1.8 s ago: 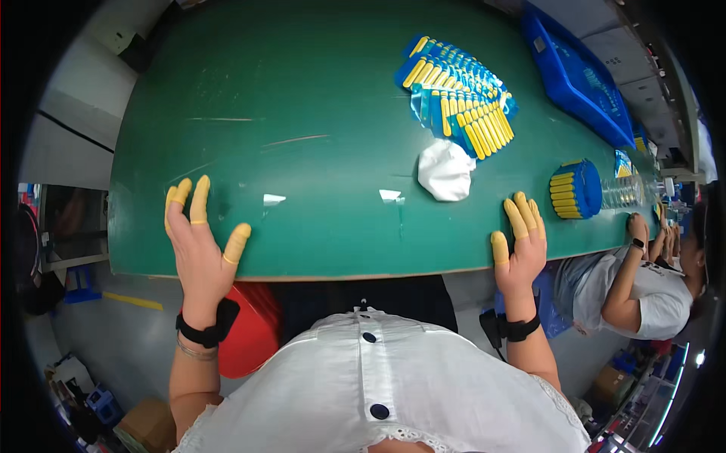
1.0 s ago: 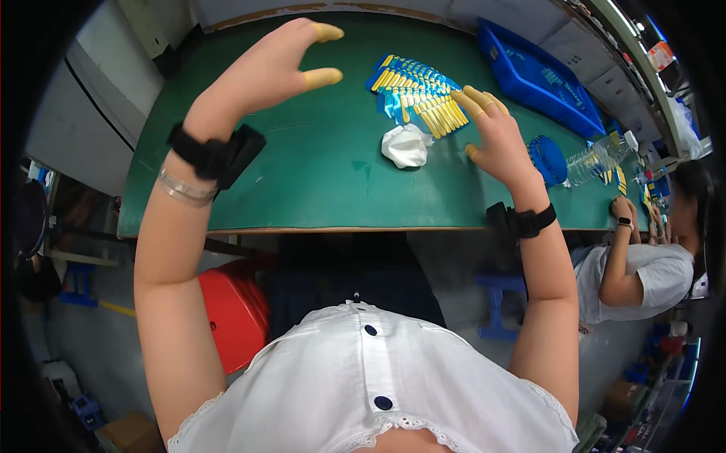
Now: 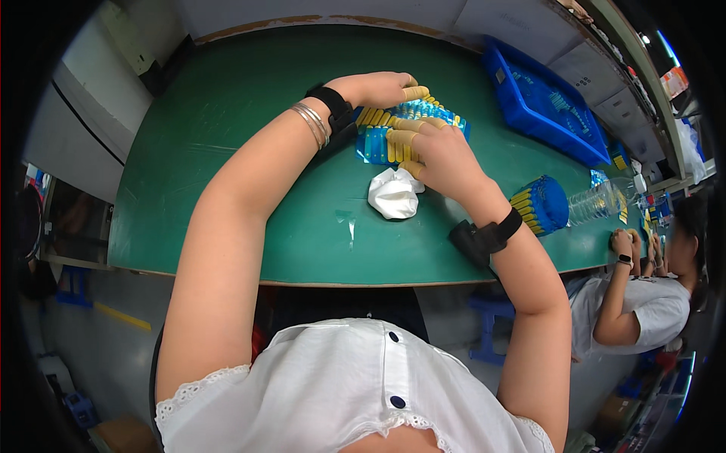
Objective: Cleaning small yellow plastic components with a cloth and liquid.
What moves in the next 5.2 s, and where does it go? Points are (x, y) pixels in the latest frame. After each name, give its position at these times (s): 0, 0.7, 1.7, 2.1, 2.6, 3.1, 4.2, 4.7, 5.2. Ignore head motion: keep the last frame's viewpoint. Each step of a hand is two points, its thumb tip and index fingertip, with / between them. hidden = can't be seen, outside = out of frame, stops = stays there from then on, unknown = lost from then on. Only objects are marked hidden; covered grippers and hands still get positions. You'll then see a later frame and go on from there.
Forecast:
blue film sheet of yellow plastic pieces: (399, 148) (416, 156) (366, 231) (366, 229) (369, 237) (360, 235) (340, 238) (344, 240) (352, 240)
white cleaning cloth: (395, 194) (396, 198) (446, 233) (433, 230) (454, 229) (388, 244) (363, 238) (347, 202) (363, 196)
left hand: (427, 95)/(412, 93) (391, 149)/(400, 138) (336, 277)/(355, 244) (359, 294)/(365, 244) (353, 291)/(365, 251) (355, 285)/(364, 255) (340, 291)/(337, 257) (339, 291)/(335, 258) (338, 293)/(331, 251)
right hand: (405, 164)/(391, 139) (415, 207)/(401, 190) (450, 235)/(457, 211) (433, 241)/(436, 213) (478, 228)/(463, 207) (402, 264)/(383, 242) (369, 246)/(355, 235) (352, 206)/(343, 196) (367, 201)/(360, 187)

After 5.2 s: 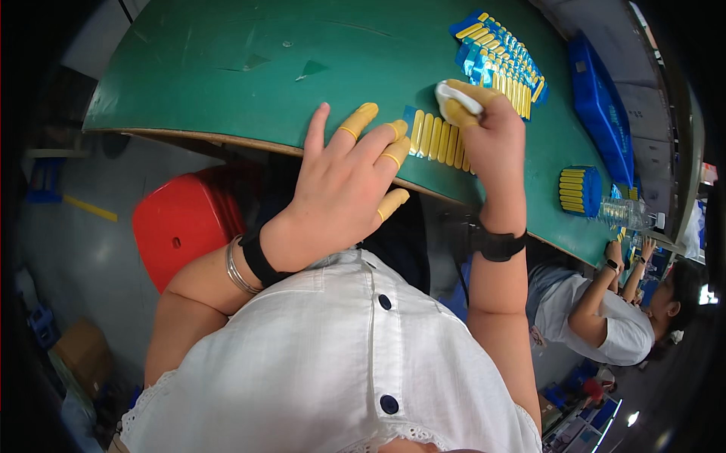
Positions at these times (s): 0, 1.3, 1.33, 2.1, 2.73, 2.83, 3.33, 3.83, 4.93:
blue film sheet of yellow plastic pieces: (440, 140) (445, 122) (445, 120) (461, 173) outside (387, 17) (370, 30) (351, 23) (351, 23)
blue film sheet of yellow plastic pieces: (512, 94) (512, 94) (512, 94) (512, 94) (512, 94) (512, 94) (512, 94) (510, 102) (466, 141)
white cleaning cloth: (456, 101) (473, 150) (473, 146) (525, 153) (509, 156) (510, 158) (509, 158) (515, 163) (487, 144)
left hand: (390, 196)/(405, 145) (409, 195)/(438, 152) (411, 193)/(437, 155) (429, 174)/(443, 156) outside (357, 14)/(357, 8) (351, 55)/(357, 25) (477, 130)/(505, 117) (441, 209)/(452, 159)
right hand: (454, 108)/(451, 90) (467, 152)/(464, 137) (467, 148)/(463, 133) (526, 146)/(531, 134) (508, 153)/(514, 136) (512, 152)/(516, 134) (508, 154)/(513, 136) (510, 161)/(520, 145) (488, 158)/(483, 142)

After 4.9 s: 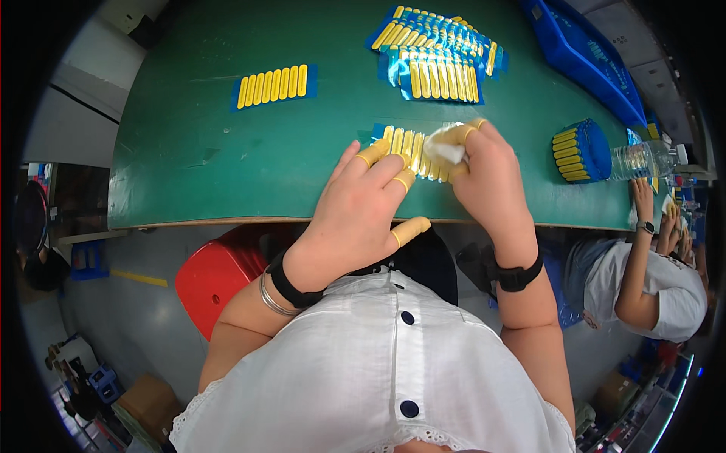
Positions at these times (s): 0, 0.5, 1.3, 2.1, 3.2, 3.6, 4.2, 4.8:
blue film sheet of yellow plastic pieces: (415, 153) (414, 155) (395, 156) (390, 157) (412, 160) (393, 153) (421, 167) (419, 218)
white cleaning cloth: (446, 145) (441, 126) (411, 136) (412, 153) (431, 142) (396, 133) (453, 155) (493, 147)
left hand: (415, 228)/(409, 175) (408, 234)/(408, 184) (385, 217)/(376, 174) (387, 216)/(368, 184) (401, 214)/(404, 180) (388, 207)/(394, 173) (401, 209)/(403, 181) (424, 238)/(435, 166)
right hand: (452, 158)/(439, 145) (443, 135)/(431, 122) (416, 147)/(403, 136) (419, 163)/(394, 148) (436, 150)/(426, 136) (414, 154)/(416, 140) (451, 159)/(447, 146) (484, 139)/(486, 122)

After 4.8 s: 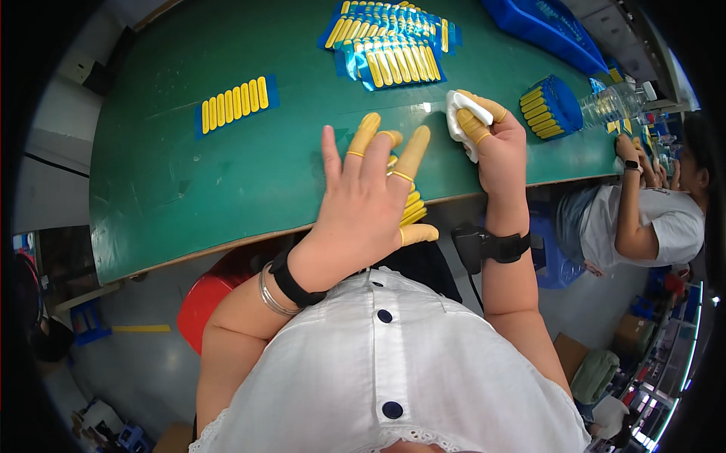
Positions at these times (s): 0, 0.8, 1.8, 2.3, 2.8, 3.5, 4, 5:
blue film sheet of yellow plastic pieces: (408, 204) (385, 189) hidden hidden hidden hidden (384, 186) (384, 186)
white cleaning cloth: (466, 120) (455, 116) (454, 132) (451, 123) (419, 108) (446, 125) stops
left hand: (417, 223)/(414, 149) (388, 155)/(373, 115) (397, 213)/(395, 189) (372, 197)/(362, 175) (352, 256)/(352, 236) (339, 197)/(292, 121) unknown
right hand: (456, 114)/(455, 97) (449, 116)/(452, 99) (446, 129)/(455, 109) (443, 108)/(438, 101) (421, 104)/(415, 83) (417, 222)/(418, 212) (376, 227)/(372, 227) (358, 198)/(362, 188)

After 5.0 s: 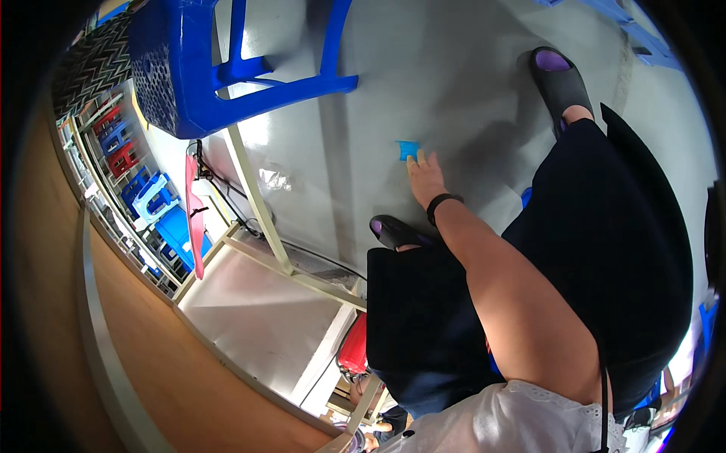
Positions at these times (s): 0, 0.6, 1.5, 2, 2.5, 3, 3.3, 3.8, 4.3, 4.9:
blue film sheet of yellow plastic pieces: (408, 149) (410, 218) outside (290, 447) outside stops
white cleaning cloth: outside outside outside (247, 447) outside outside outside outside outside outside
right hand: (417, 182)/(407, 165) (421, 265)/(407, 231) outside outside/(207, 451) outside outside outside outside outside outside

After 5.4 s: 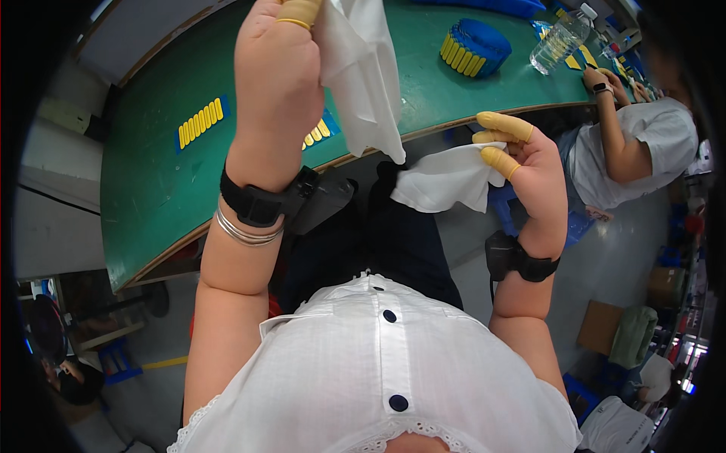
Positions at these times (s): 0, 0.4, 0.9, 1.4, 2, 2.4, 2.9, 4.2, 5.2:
white cleaning cloth: (448, 178) (507, 174) (498, 74) (502, 100) (419, 144) (414, 187) (435, 166) (447, 153) (473, 158)
white cleaning cloth: (363, 74) (385, 100) (427, 215) (450, 182) hidden hidden hidden hidden hidden
left hand: outside (357, 19)/(393, 38) (429, 160)/(444, 177) (460, 104)/(476, 112) (440, 116)/(439, 76) (433, 148)/(445, 106) (416, 130)/(427, 112) (409, 130)/(412, 115) (438, 116)/(447, 116)
right hand: (483, 152)/(480, 118) (509, 125)/(506, 108) outside (559, 28)/(562, 8) (498, 202)/(507, 120) (460, 177)/(450, 122) (487, 153)/(488, 102) (504, 146)/(513, 107) (537, 162)/(542, 136)

